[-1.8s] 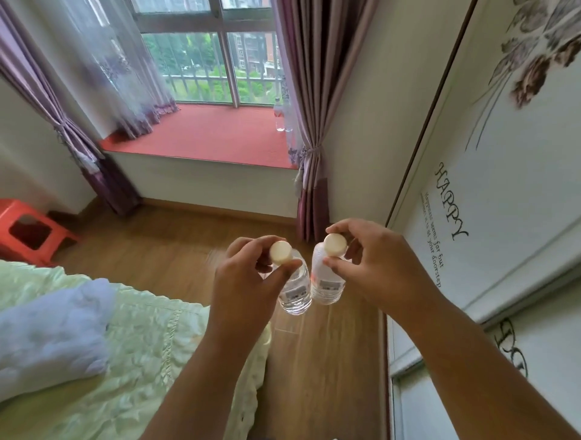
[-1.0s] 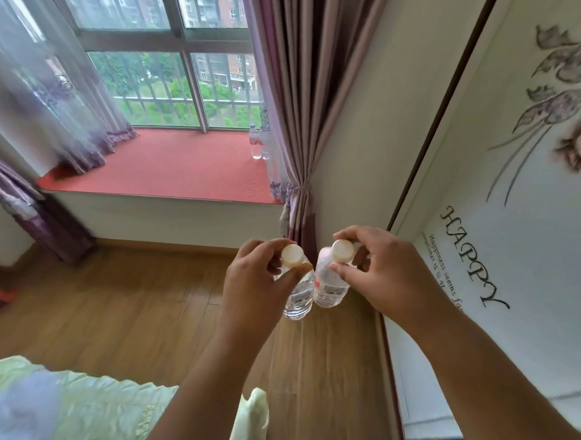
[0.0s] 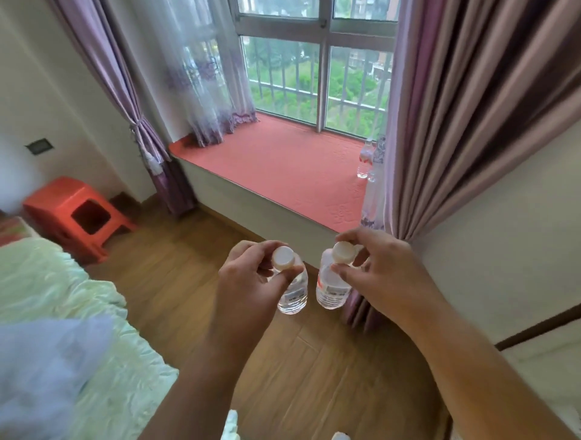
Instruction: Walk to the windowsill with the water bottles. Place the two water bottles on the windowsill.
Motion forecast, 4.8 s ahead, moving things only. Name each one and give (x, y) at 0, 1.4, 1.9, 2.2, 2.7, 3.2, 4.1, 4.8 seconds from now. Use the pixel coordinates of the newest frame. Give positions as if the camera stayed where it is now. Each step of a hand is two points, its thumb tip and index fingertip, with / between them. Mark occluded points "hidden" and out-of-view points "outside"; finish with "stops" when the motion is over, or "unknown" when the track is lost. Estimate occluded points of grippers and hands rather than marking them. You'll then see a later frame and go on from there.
clear water bottle with white cap: (290, 286) (243, 175) (251, 152) (269, 129) (306, 122) (329, 118) (347, 147) (362, 156)
water bottle with red and white label: (335, 279) (268, 172) (272, 146) (287, 124) (321, 115) (341, 116) (361, 148) (370, 158)
left hand: (299, 268)/(287, 246) (251, 163)/(246, 152) (257, 140)/(253, 133) (275, 121)/(272, 112) (311, 114)/(310, 106) (332, 114)/(335, 108) (349, 143)/(352, 139) (365, 151)/(367, 148)
right hand: (332, 270)/(337, 243) (272, 166)/(273, 153) (274, 140)/(276, 130) (288, 118)/(290, 109) (322, 111)/(326, 102) (344, 112)/(349, 105) (366, 147)/(369, 140) (373, 158)/(374, 152)

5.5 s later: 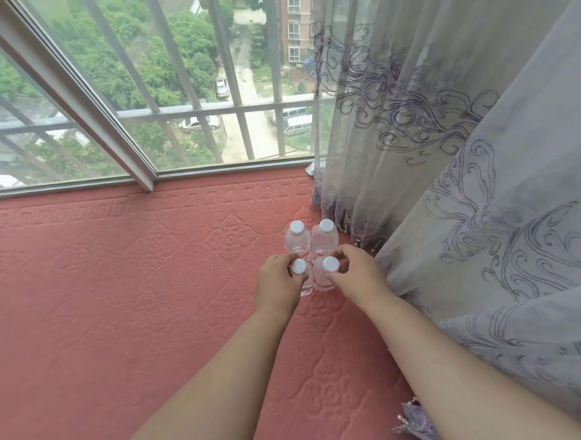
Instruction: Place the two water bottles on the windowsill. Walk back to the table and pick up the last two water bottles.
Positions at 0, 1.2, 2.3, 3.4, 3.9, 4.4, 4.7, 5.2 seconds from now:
left hand: (304, 273)/(302, 259) (304, 278)/(302, 263) (305, 294)/(270, 238) unknown
right hand: (330, 274)/(328, 260) (334, 283)/(331, 261) (343, 281)/(372, 197) unknown

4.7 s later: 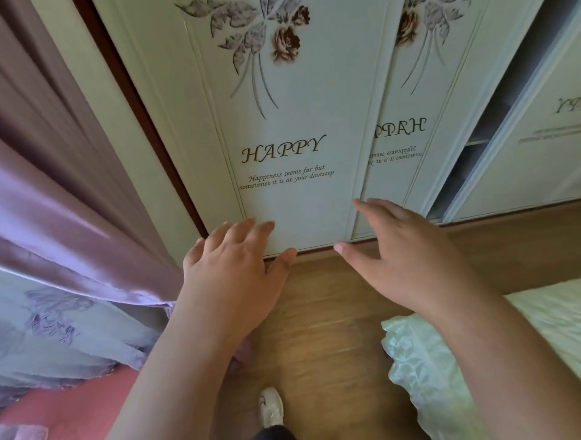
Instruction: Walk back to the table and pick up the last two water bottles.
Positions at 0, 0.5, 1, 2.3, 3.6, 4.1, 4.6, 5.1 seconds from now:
left hand: (292, 243)/(273, 213) (317, 165)/(308, 149) (332, 133)/(332, 124) (537, 91)/(540, 85) outside outside outside outside
right hand: (337, 238)/(356, 193) (350, 169)/(374, 144) (353, 144)/(380, 131) (558, 104)/outside outside outside outside outside

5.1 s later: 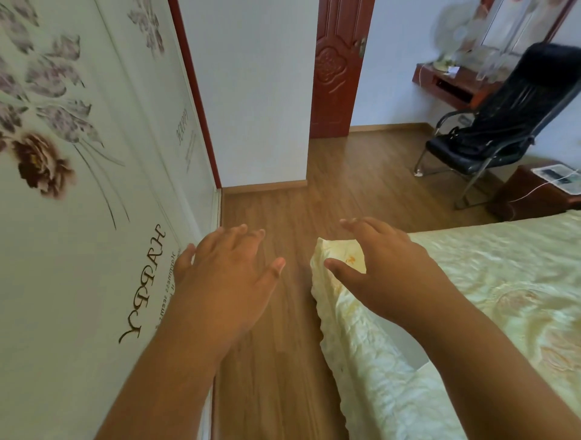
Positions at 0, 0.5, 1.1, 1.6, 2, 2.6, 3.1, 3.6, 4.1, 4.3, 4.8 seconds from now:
left hand: (280, 253)/(261, 219) (260, 218)/(244, 198) (298, 149)/(280, 138) (283, 132)/(270, 124) (255, 101)/(247, 95) (254, 81)/(249, 77) (285, 64)/(279, 59) (313, 61)/(310, 58) (325, 48)/(327, 45) (329, 48)/(332, 47) (355, 43)/(356, 42)
right hand: (325, 256)/(339, 214) (296, 222)/(308, 196) (319, 148)/(320, 133) (301, 132)/(304, 121) (268, 105)/(277, 95) (272, 86)/(281, 77) (296, 64)/(304, 57) (323, 60)/(334, 55) (333, 52)/(346, 47) (337, 52)/(349, 47) (362, 48)/(373, 44)

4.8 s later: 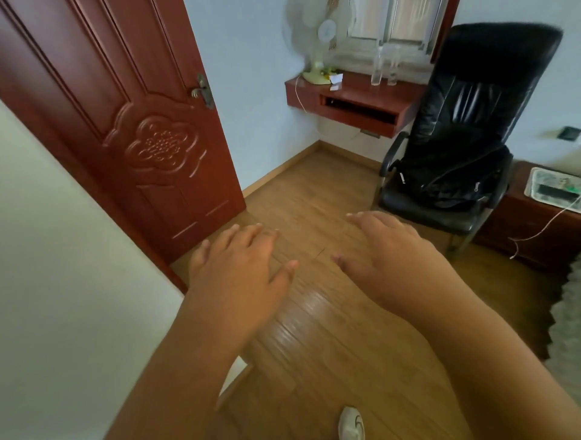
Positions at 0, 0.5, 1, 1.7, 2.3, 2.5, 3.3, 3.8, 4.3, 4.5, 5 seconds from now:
left hand: (296, 252)/(280, 219) (346, 165)/(329, 147) (346, 115)/(340, 102) (327, 79)/(325, 71) (350, 50)/(343, 46) (358, 45)/(352, 41) (355, 23)/(354, 18) (336, 29)/(336, 26) (338, 25)/(336, 23) (348, 21)/(346, 19) (369, 24)/(368, 22)
right hand: (331, 254)/(347, 206) (368, 170)/(378, 140) (364, 121)/(379, 101) (342, 81)/(355, 67) (362, 49)/(369, 37) (373, 44)/(382, 34) (368, 24)/(381, 14) (349, 28)/(360, 19) (349, 24)/(358, 18) (359, 20)/(367, 16) (382, 23)/(389, 20)

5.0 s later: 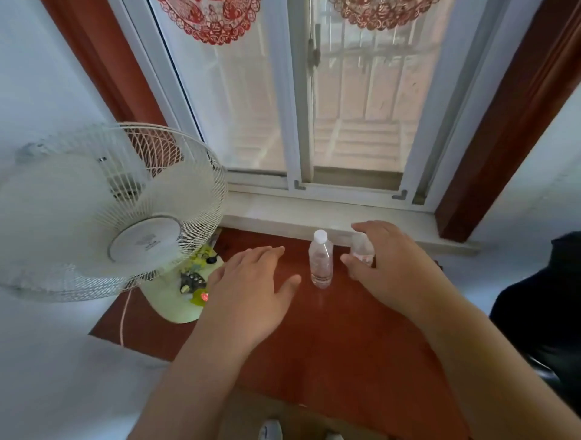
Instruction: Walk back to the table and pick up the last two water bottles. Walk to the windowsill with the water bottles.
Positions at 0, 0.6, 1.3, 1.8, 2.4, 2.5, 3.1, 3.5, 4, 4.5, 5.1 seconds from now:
clear plastic bottle with white cap: (320, 260) (320, 260) (325, 263) (323, 272) (334, 267) (334, 264) (368, 316) outside hidden hidden hidden
clear bottle with red label: (361, 251) (361, 251) (359, 260) (364, 282) (382, 281) (385, 278) (422, 372) outside hidden hidden hidden
left hand: (298, 269)/(283, 238) (327, 242)/(324, 224) (323, 245)/(327, 237) (323, 258)/(327, 247) (339, 249)/(341, 229) (341, 246)/(342, 227) (388, 304)/(408, 282) outside unknown
right hand: (344, 254)/(354, 221) (364, 239)/(372, 213) (362, 251)/(362, 242) (372, 271)/(369, 257) (383, 264)/(391, 251) (384, 262)/(393, 248) (427, 355)/(457, 348) outside unknown

